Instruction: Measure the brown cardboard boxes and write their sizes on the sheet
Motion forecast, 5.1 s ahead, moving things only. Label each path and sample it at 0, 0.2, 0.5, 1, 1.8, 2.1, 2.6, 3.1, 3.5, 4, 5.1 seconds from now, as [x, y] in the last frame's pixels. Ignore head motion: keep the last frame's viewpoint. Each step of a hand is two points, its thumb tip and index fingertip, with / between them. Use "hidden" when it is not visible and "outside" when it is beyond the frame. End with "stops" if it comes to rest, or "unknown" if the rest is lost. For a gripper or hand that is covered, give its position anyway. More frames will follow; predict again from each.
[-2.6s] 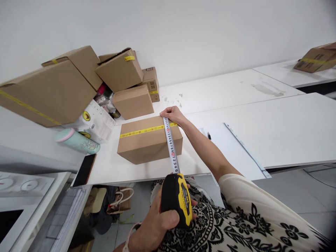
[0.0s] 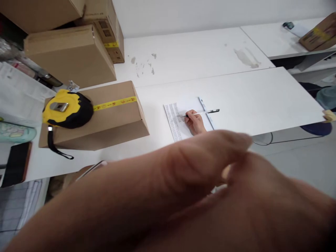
right hand: [188, 111]/[181, 118] [185, 112]/[182, 117] [181, 117]/[185, 119] [182, 120]/[187, 122] [182, 121]/[187, 123] [182, 121]/[187, 123] [182, 120]/[188, 122] stops

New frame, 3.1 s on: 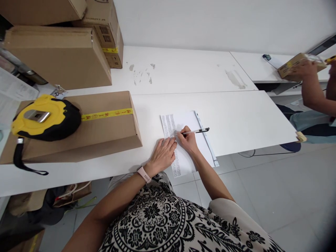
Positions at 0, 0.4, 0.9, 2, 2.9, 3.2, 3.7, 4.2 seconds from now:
right hand: [177, 133]/[183, 135] [177, 133]/[183, 135] [178, 133]/[183, 135] [179, 133]/[184, 135] [180, 133]/[184, 135] [180, 133]/[184, 135] [180, 132]/[184, 135] [183, 128]/[184, 128]

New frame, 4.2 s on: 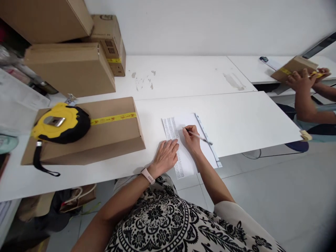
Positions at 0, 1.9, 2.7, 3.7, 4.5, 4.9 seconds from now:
yellow and black tape measure: [61, 124] outside [108, 133] [107, 133] outside outside
brown cardboard box with yellow tape: [88, 132] [94, 144] [93, 151] stops
pen with black cap: [199, 137] [143, 147] stops
left hand: [177, 153]/[180, 145] outside [93, 131]/[104, 124] [94, 134]/[103, 129] outside outside
right hand: [185, 129]/[185, 130] [136, 145]/[140, 125] [146, 146]/[148, 127] [129, 133]/[121, 129] [122, 138]/[119, 130] [123, 137]/[119, 130]

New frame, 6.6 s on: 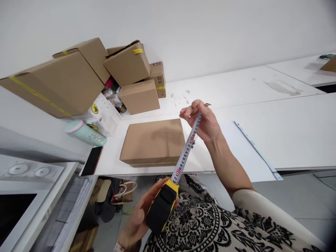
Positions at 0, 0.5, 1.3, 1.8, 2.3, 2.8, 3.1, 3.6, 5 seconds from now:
yellow and black tape measure: [163, 206] [157, 219] [164, 189] [166, 190] [166, 190] [116, 194] [129, 179] [115, 169] [177, 178]
brown cardboard box with yellow tape: [153, 143] [153, 143] [153, 143] [153, 143] [153, 143] [153, 143] [159, 143] [158, 142] [157, 133]
left hand: [145, 208]/[165, 182] [136, 228]/[168, 177] [154, 177]/[170, 170] [156, 178]/[172, 167] [157, 178]/[171, 166] [105, 200]/[113, 167] [125, 184]/[124, 162] [94, 178]/[114, 148] [169, 162]/[186, 160]
right hand: [199, 99]/[187, 109] [175, 107]/[164, 120] [165, 119]/[166, 122] [165, 119]/[166, 122] [164, 119]/[166, 122] [193, 133]/[189, 133] [189, 158]/[186, 149] [184, 143]/[190, 124] [169, 112]/[168, 113]

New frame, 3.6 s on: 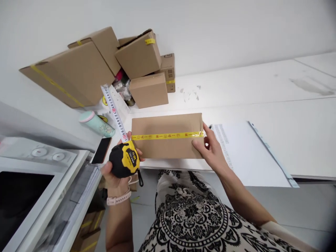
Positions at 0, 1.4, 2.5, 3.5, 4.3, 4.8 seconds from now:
yellow and black tape measure: [124, 160] [185, 174] [130, 160] hidden [153, 115] [153, 115]
brown cardboard box with yellow tape: [167, 137] [168, 128] [163, 127] [165, 120] stops
pen with black cap: [210, 128] [210, 128] [210, 128] [208, 136] [255, 130] [261, 135]
left hand: [106, 167]/[123, 139] [179, 158]/[196, 157] [120, 160]/[127, 143] unknown
right hand: [194, 140]/[201, 120] [179, 107]/[177, 108] [193, 151]/[197, 134] [202, 131]/[205, 129] [247, 127]/[235, 130] [232, 137]/[237, 140]

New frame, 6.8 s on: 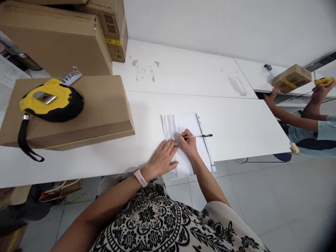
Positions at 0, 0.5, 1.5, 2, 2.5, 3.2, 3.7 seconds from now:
pen with black cap: [196, 136] [196, 136] [196, 136] [196, 136] [196, 135] [197, 136] [188, 142]
right hand: [179, 136]/[184, 139] [179, 136]/[184, 139] [179, 136]/[184, 138] [180, 135]/[185, 138] [180, 136]/[185, 139] [180, 135]/[185, 138] [183, 131]/[181, 128]

